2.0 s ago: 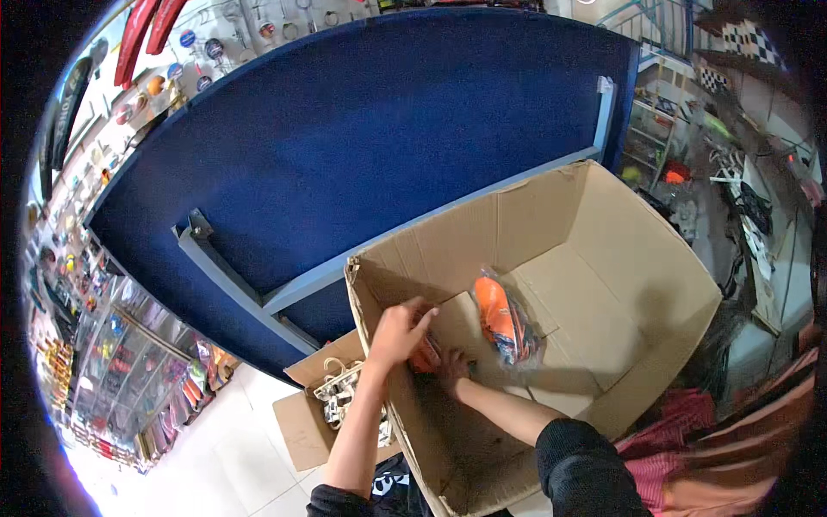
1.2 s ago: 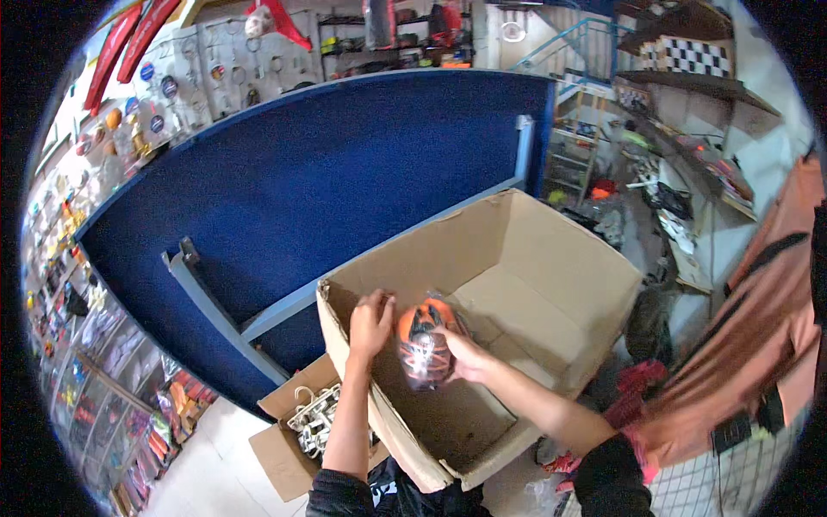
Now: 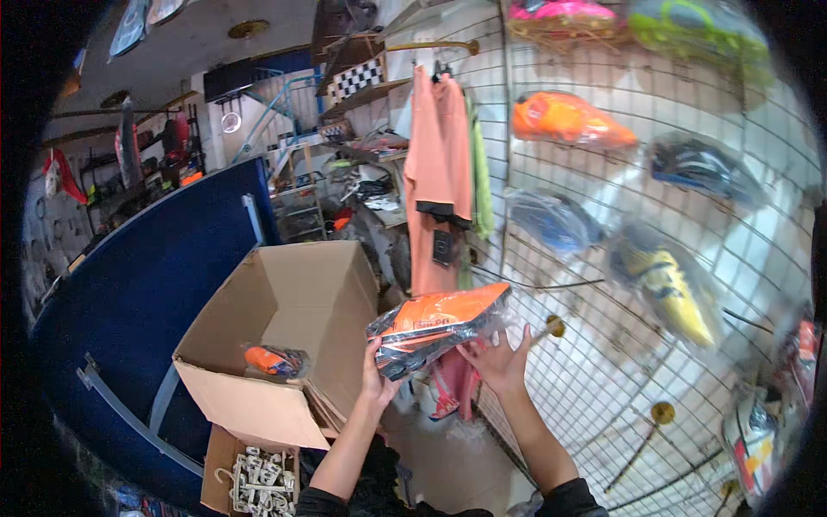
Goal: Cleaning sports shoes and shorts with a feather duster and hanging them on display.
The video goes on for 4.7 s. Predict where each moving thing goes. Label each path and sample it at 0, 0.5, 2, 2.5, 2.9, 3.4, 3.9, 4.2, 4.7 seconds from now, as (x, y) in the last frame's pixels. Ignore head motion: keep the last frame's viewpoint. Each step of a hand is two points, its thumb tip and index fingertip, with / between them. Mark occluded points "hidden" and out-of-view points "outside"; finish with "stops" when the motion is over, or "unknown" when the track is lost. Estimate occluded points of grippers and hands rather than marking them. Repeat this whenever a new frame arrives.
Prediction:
orange and black soccer shoe in plastic wrap: (437, 327) (548, 411) hidden hidden hidden hidden hidden hidden hidden
left hand: (374, 338)/(400, 330) (453, 380)/(495, 387) unknown
right hand: (529, 326)/(492, 318) (623, 414)/(594, 394) unknown

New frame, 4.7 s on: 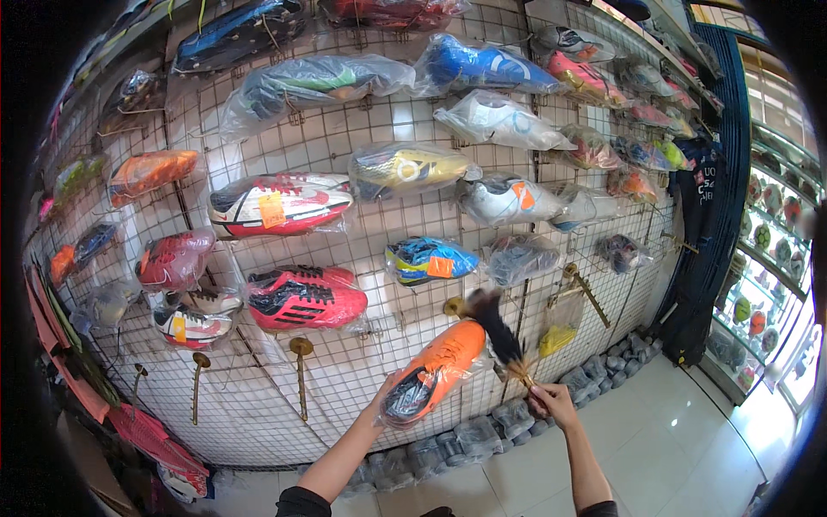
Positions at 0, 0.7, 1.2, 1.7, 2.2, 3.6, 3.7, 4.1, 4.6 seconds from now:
orange and black soccer shoe in plastic wrap: (433, 374) (438, 382) (442, 375) (437, 387) (433, 397) (399, 370) (396, 360) (418, 374) (436, 387)
black and brown feather duster: (499, 336) (476, 368) (513, 353) (481, 374) (472, 370) (432, 374) (394, 410) (497, 339) (515, 329)
left hand: (396, 368)/(428, 373) (429, 387)/(452, 385) (419, 388)/(445, 388) (417, 378)/(449, 383) (422, 377)/(444, 384) (389, 348)/(407, 340) (385, 352)/(405, 345) (388, 377)/(421, 383) (362, 394)/(411, 395)
right hand: (534, 392)/(527, 394) (490, 422)/(493, 418) (488, 416)/(492, 412) (496, 421)/(502, 412) (511, 417)/(515, 401) (456, 439)/(461, 431) (454, 440)/(457, 433) (471, 399)/(464, 398) (469, 367)/(481, 358)

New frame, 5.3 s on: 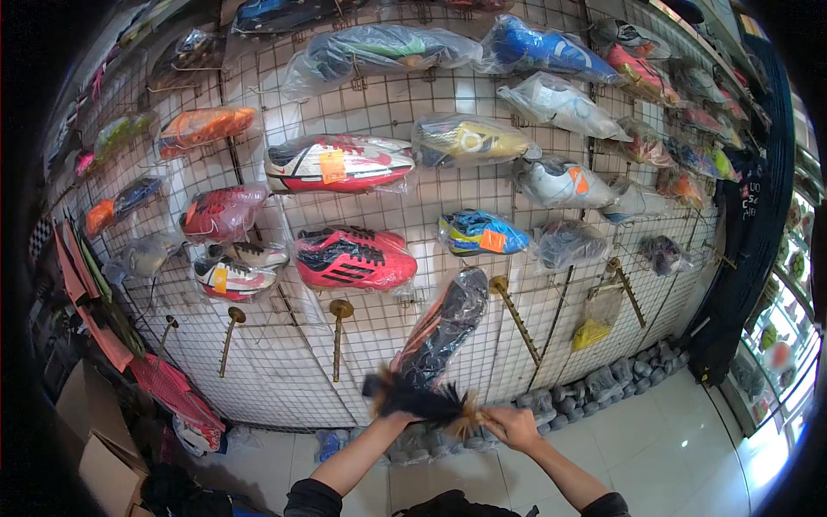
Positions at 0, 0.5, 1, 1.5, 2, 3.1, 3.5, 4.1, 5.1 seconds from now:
orange and black soccer shoe in plastic wrap: (442, 330) (443, 333) (454, 335) (456, 329) (451, 341) (461, 353) (454, 349) (454, 357) (418, 350)
black and brown feather duster: (423, 402) (494, 335) (495, 341) (470, 398) (494, 350) (510, 312) (506, 320) (499, 320) (431, 302)
left hand: (402, 357)/(423, 352) (398, 349)/(423, 348) (407, 348)/(434, 350) (406, 347)/(435, 347) (404, 349)/(432, 353) (417, 356)/(438, 358) (413, 354)/(437, 351) (410, 365)/(432, 364) (369, 350)/(382, 351)
right hand: (492, 415)/(494, 406) (519, 388)/(523, 380) (530, 387)/(534, 379) (528, 410)/(531, 397) (542, 387)/(547, 380) (528, 375)/(533, 367) (513, 389)/(519, 380) (524, 377)/(528, 371) (454, 306)/(452, 295)

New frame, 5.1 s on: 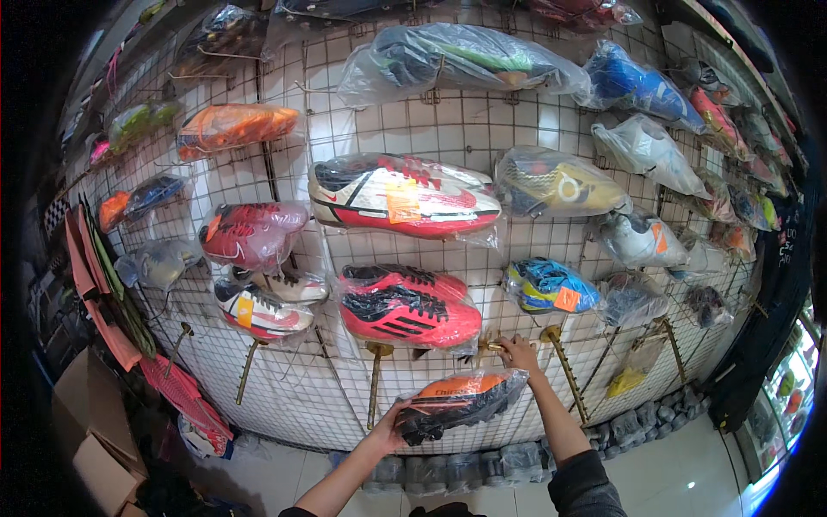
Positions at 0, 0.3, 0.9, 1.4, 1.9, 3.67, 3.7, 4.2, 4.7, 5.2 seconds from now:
orange and black soccer shoe in plastic wrap: (459, 403) (460, 388) (508, 394) (555, 394) (622, 412) (692, 294) (689, 293) (663, 295) (662, 296) (669, 291)
black and brown feather duster: (473, 348) (426, 354) (438, 353) stops
left hand: (405, 401)/(418, 400) (408, 387)/(423, 390) (447, 402)/(455, 390) (470, 391)/(493, 384) (537, 407)/(558, 399) (653, 309)/(642, 307) (649, 307)/(638, 310) (613, 319)/(602, 316) (612, 321)/(603, 322) (635, 339)/(613, 338)
right hand: (496, 352)/(495, 340) (492, 361)/(492, 346) (577, 363)/(545, 361) (612, 390)/(609, 371) (672, 412)/(650, 395) (702, 302)/(692, 297) (700, 299)/(690, 294) (675, 294)/(665, 293) (676, 299)/(663, 299) (675, 330)/(655, 332)

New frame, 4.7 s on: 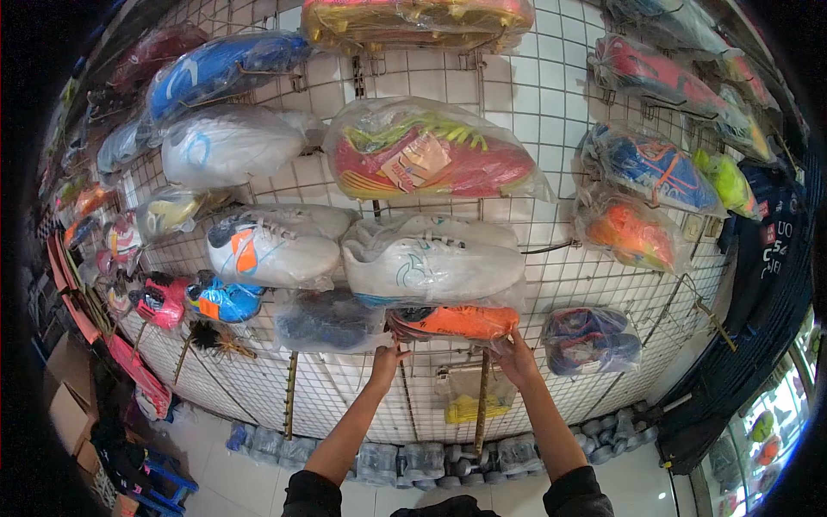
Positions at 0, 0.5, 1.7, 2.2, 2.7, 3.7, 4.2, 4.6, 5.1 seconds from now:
left hand: (394, 341)/(396, 340) (389, 375)/(386, 363) outside (222, 516)/outside outside (75, 410)/(82, 412) unknown
right hand: (515, 326)/(501, 322) (499, 375)/(472, 369) (350, 511)/(357, 514) (291, 466)/(291, 466) (261, 475)/(270, 475) (107, 384)/(108, 385) unknown

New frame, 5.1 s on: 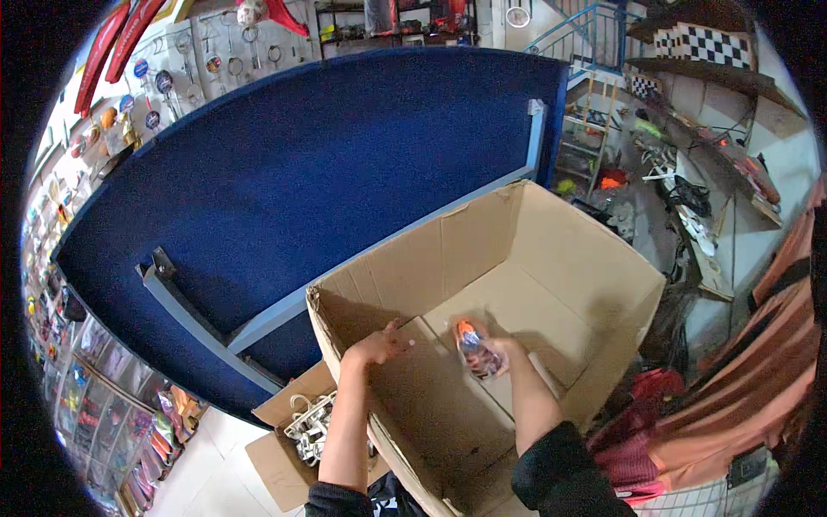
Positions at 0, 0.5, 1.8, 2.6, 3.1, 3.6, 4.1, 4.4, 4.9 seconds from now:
orange and black soccer shoe in loose plastic bag: (477, 349) (544, 322) hidden hidden hidden hidden hidden hidden hidden
left hand: (411, 346)/(393, 318) (485, 329)/(468, 323) outside unknown
right hand: (473, 347)/(478, 354) (564, 337)/(541, 333) unknown

